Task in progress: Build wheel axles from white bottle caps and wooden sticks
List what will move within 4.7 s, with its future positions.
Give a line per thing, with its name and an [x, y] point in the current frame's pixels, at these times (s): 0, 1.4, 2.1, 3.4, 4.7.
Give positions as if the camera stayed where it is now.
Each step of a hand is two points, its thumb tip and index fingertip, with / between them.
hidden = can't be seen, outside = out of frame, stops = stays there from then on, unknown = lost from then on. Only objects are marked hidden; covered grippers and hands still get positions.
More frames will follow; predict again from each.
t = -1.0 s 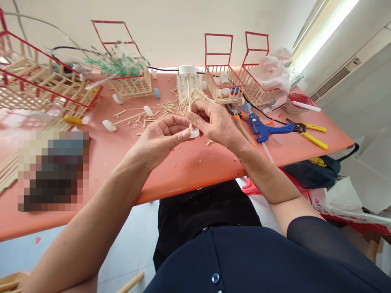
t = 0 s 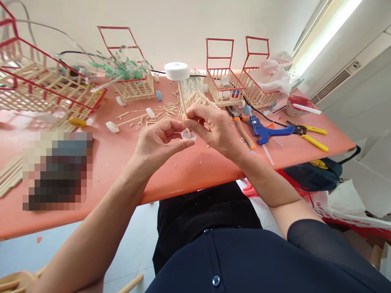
wooden stick axle with two white bottle-cap wheels: [183, 104] [194, 100] [194, 99] [192, 99] [184, 107]
left hand: [200, 141]/[189, 130] [198, 136]/[190, 125] [195, 136]/[185, 126] [191, 133]/[189, 127] [193, 139]/[190, 128]
right hand: [179, 116]/[193, 127] [183, 109]/[197, 121] [182, 108]/[197, 119] [180, 110]/[197, 122] [176, 119]/[193, 129]

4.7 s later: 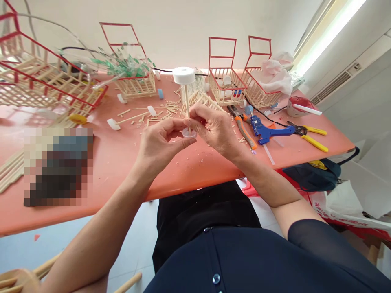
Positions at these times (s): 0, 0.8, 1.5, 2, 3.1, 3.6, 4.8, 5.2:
wooden stick axle with two white bottle-cap wheels: [187, 105] [189, 106] [188, 109] [186, 110] [185, 113] [186, 114] [184, 116] [185, 117]
left hand: [195, 138]/[192, 127] [188, 124]/[187, 123] [187, 129]/[188, 129] [188, 131]/[188, 129] [190, 134]/[186, 128] [190, 132]/[184, 127] [189, 134]/[185, 126] [187, 131]/[183, 122]
right hand: [180, 117]/[195, 127] [182, 117]/[196, 127] [182, 120]/[194, 129] [183, 122]/[193, 130] [182, 124]/[189, 131] [183, 124]/[187, 130] [182, 126]/[182, 128] [181, 127]/[180, 128]

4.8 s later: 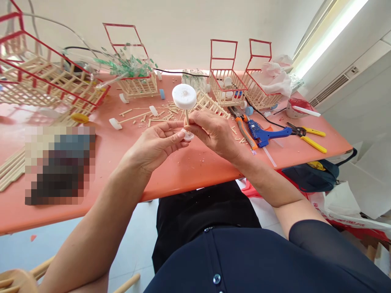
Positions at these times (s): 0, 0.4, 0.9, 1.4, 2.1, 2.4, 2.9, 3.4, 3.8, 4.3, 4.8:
wooden stick axle with two white bottle-cap wheels: [186, 116] [187, 117] [191, 114] [185, 119] [188, 113] [198, 104] [204, 98] [187, 119] [184, 124] [187, 122] [192, 120]
left hand: [191, 133]/[187, 126] [190, 131]/[185, 122] [187, 122]/[188, 127] [192, 129]/[184, 126] [188, 124]/[188, 126] [186, 121]/[185, 123] [188, 120]/[188, 129] [190, 131]/[184, 127] [189, 128]/[180, 123] [190, 125]/[187, 126] [193, 118]/[193, 128]
right hand: [184, 126]/[184, 128] [183, 127]/[182, 128] [186, 123]/[187, 127] [184, 127]/[184, 130] [185, 123]/[189, 129] [187, 113]/[190, 122] [192, 104]/[191, 118] [185, 125]/[184, 131] [182, 127]/[179, 130] [184, 127]/[182, 131] [189, 126]/[186, 128]

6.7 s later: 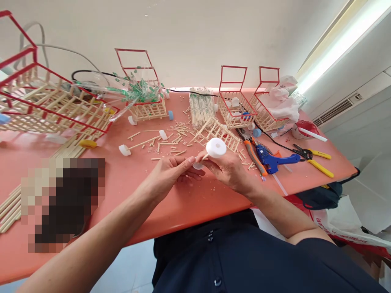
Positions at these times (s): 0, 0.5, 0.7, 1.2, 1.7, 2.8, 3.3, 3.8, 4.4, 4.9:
wooden stick axle with two white bottle-cap wheels: [206, 157] [206, 156] [207, 155] [206, 155] [206, 156] [203, 157] [202, 158] [204, 152] [205, 154] [198, 162]
left hand: [202, 157]/[201, 168] [203, 157]/[197, 168] [202, 156]/[198, 166] [202, 157]/[199, 166] [203, 157]/[198, 164] [203, 158]/[201, 164] [204, 159]/[202, 169] [202, 157]/[200, 170] [207, 160]/[198, 172] [186, 149]/[185, 161]
right hand: [200, 163]/[194, 161] [200, 162]/[195, 162] [200, 161]/[194, 161] [200, 161]/[193, 159] [200, 161]/[193, 161] [201, 161]/[195, 162] [198, 163]/[197, 166] [199, 160]/[198, 164] [199, 161]/[198, 165] [195, 168]/[192, 169]

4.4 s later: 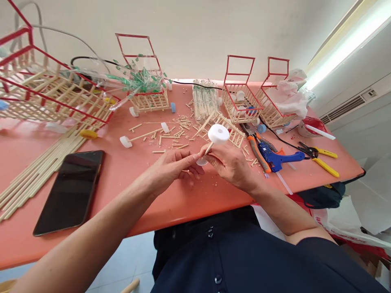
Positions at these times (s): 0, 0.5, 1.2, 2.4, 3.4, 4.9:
wooden stick axle with two white bottle-cap wheels: [209, 148] [201, 156] [201, 157] [200, 158] [210, 150] [197, 160]
left hand: [211, 154]/[200, 167] [189, 143]/[187, 155] [199, 165]/[198, 169] [199, 165]/[197, 170] [206, 153]/[199, 167] [196, 147]/[199, 142]
right hand: [202, 156]/[200, 159] [197, 162]/[194, 163] [200, 161]/[197, 162] [198, 162]/[196, 162] [201, 157]/[199, 157] [201, 165]/[203, 172]

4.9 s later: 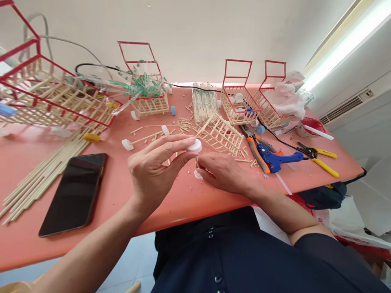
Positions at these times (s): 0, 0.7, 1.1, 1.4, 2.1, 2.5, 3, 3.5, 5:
wooden stick axle with two white bottle-cap wheels: [197, 161] [197, 161] [202, 153] [211, 142] [207, 148] [205, 150] [205, 151] [208, 153] [211, 149]
left hand: [195, 149]/[198, 144] [194, 145]/[195, 140] [192, 143]/[186, 120] [215, 167]/[207, 153] [208, 161]/[206, 160] [207, 160]/[209, 159] [210, 173]/[212, 159] [212, 176]/[211, 161] [213, 172]/[208, 163]
right hand: [200, 166]/[202, 173] [198, 167]/[202, 174] [198, 164]/[203, 170] [200, 155]/[209, 160] [199, 158]/[210, 164] [200, 159]/[208, 165] [201, 160]/[207, 165] [201, 159]/[205, 160] [223, 139]/[218, 129]

